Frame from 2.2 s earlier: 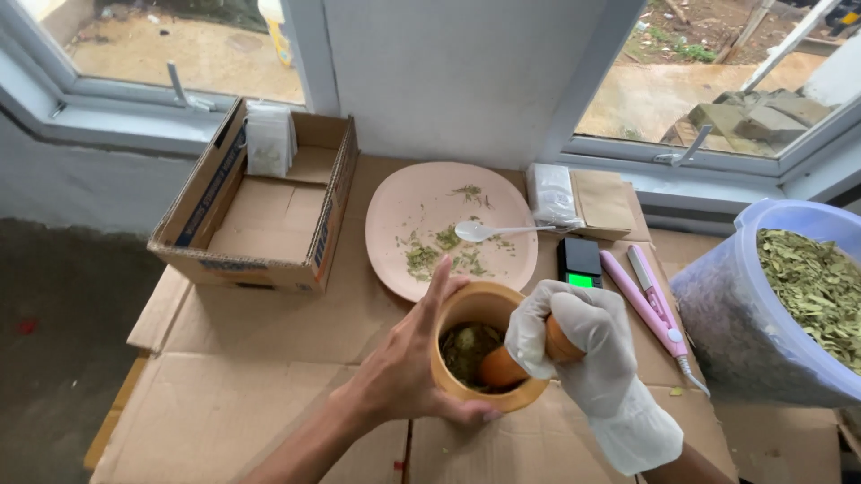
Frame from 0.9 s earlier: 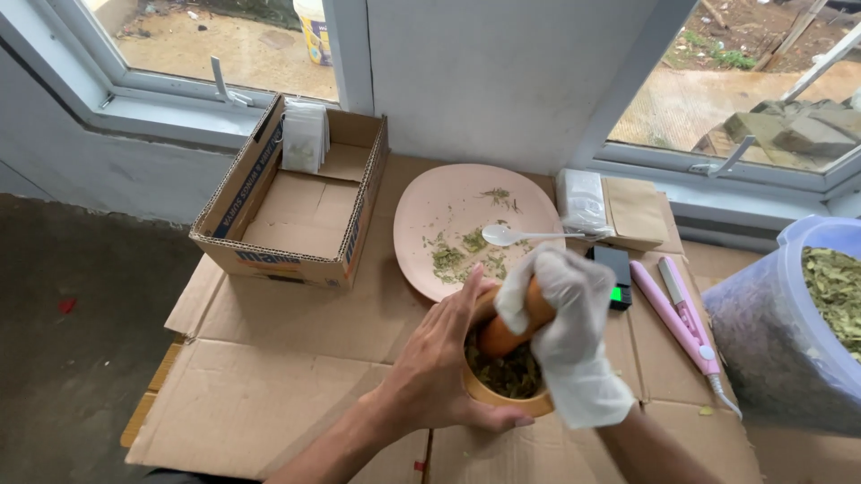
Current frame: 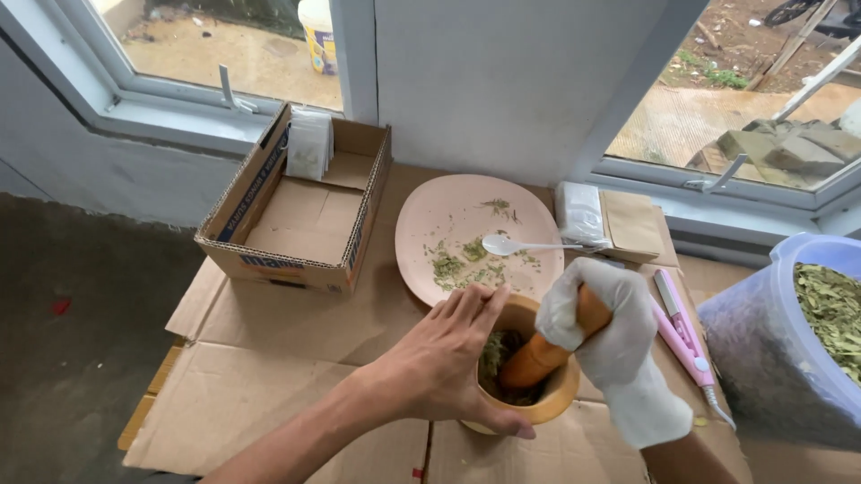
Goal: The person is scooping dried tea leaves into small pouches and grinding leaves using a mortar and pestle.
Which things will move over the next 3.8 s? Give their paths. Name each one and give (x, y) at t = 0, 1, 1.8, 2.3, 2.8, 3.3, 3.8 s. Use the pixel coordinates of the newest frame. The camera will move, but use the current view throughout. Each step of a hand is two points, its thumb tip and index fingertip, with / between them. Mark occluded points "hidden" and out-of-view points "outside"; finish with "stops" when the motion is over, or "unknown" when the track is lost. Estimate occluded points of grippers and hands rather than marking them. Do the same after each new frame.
wooden pestle: (554, 340) (555, 349) (527, 334) (542, 345) (543, 349) (553, 341) (532, 335)
right hand: (577, 279)/(567, 327) (545, 336)/(534, 361) (525, 305)/(521, 336) (553, 289)/(542, 330) (558, 282)/(548, 328) (576, 278)/(557, 331) (549, 283)/(540, 323)

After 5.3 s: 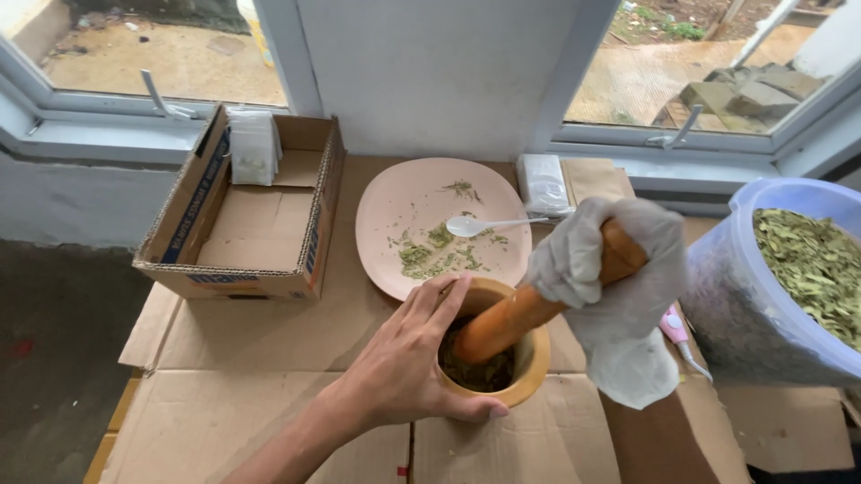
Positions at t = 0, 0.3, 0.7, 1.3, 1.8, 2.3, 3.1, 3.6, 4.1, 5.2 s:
wooden pestle: (545, 296) (551, 293) (531, 307) (536, 293) (497, 320) (499, 322) (463, 325) (470, 338) (454, 336) (495, 315)
wooden mortar: (490, 348) (491, 347) (489, 349) (490, 349) (490, 357) (488, 353) (488, 346) (488, 346) (487, 348) (472, 352)
left hand: (500, 412)/(465, 272) (502, 413)/(466, 272) (502, 412)/(468, 274) (504, 412)/(468, 273) (506, 412)/(480, 279) (503, 410)/(477, 278) (506, 405)/(481, 331) (491, 411)/(471, 297) (490, 397)/(485, 294) (497, 410)/(460, 273)
right hand: (596, 219)/(565, 277) (603, 229)/(575, 278) (562, 242)/(547, 294) (574, 235)/(549, 277) (491, 261)/(489, 308) (491, 274)/(487, 312) (431, 310)/(450, 340) (445, 322)/(468, 349) (427, 325)/(437, 364) (443, 332)/(451, 369)

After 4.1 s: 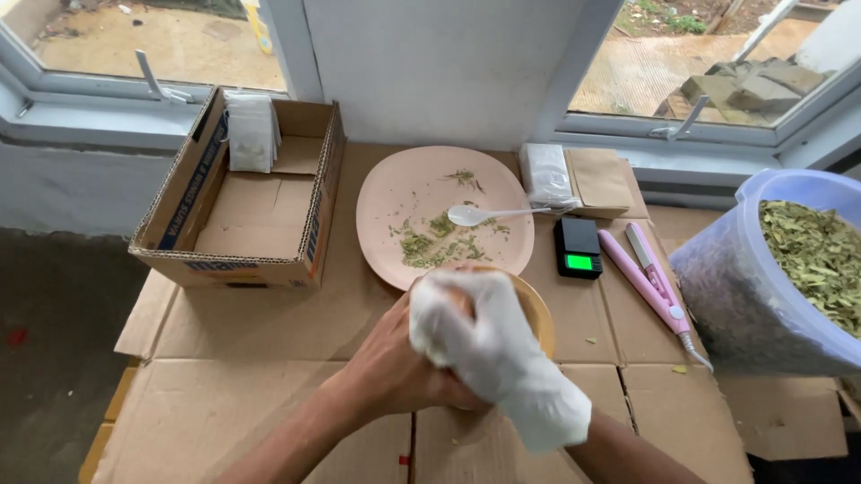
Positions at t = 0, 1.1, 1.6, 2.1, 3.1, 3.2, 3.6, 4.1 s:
wooden pestle: (460, 323) (504, 302) (518, 296) (493, 311) (506, 308) (476, 308) (533, 303) (508, 301)
left hand: (494, 385)/(490, 282) (501, 399)/(465, 260) (503, 403)/(469, 263) (504, 405)/(472, 266) (506, 402)/(477, 267) (505, 398)/(485, 291) (506, 403)/(471, 262) (509, 404)/(480, 266)
right hand: (432, 312)/(442, 351) (449, 318)/(457, 356) (513, 303)/(492, 344) (468, 270)/(462, 321) (485, 278)/(488, 324) (468, 269)/(459, 312) (574, 249)/(550, 303) (475, 287)/(464, 317)

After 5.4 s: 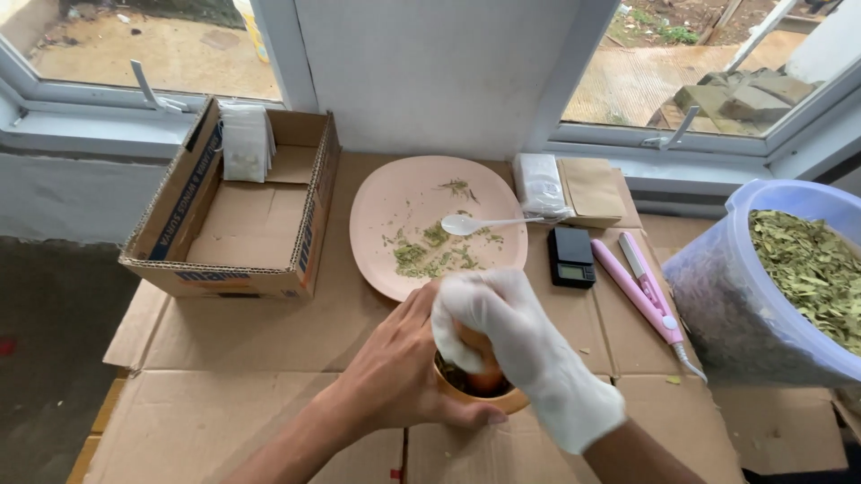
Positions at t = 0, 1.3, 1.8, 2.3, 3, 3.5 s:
wooden pestle: (478, 350) (502, 329) (498, 324) (506, 327) (474, 321) (479, 332)
left hand: (505, 418)/(481, 295) (498, 426)/(464, 278) (500, 422)/(471, 278) (502, 426)/(476, 279) (504, 438)/(482, 289) (503, 422)/(491, 280)
right hand: (454, 308)/(472, 353) (499, 311)/(499, 337) (485, 286)/(489, 323) (496, 295)/(496, 331) (470, 328)/(476, 351) (474, 267)/(466, 323)

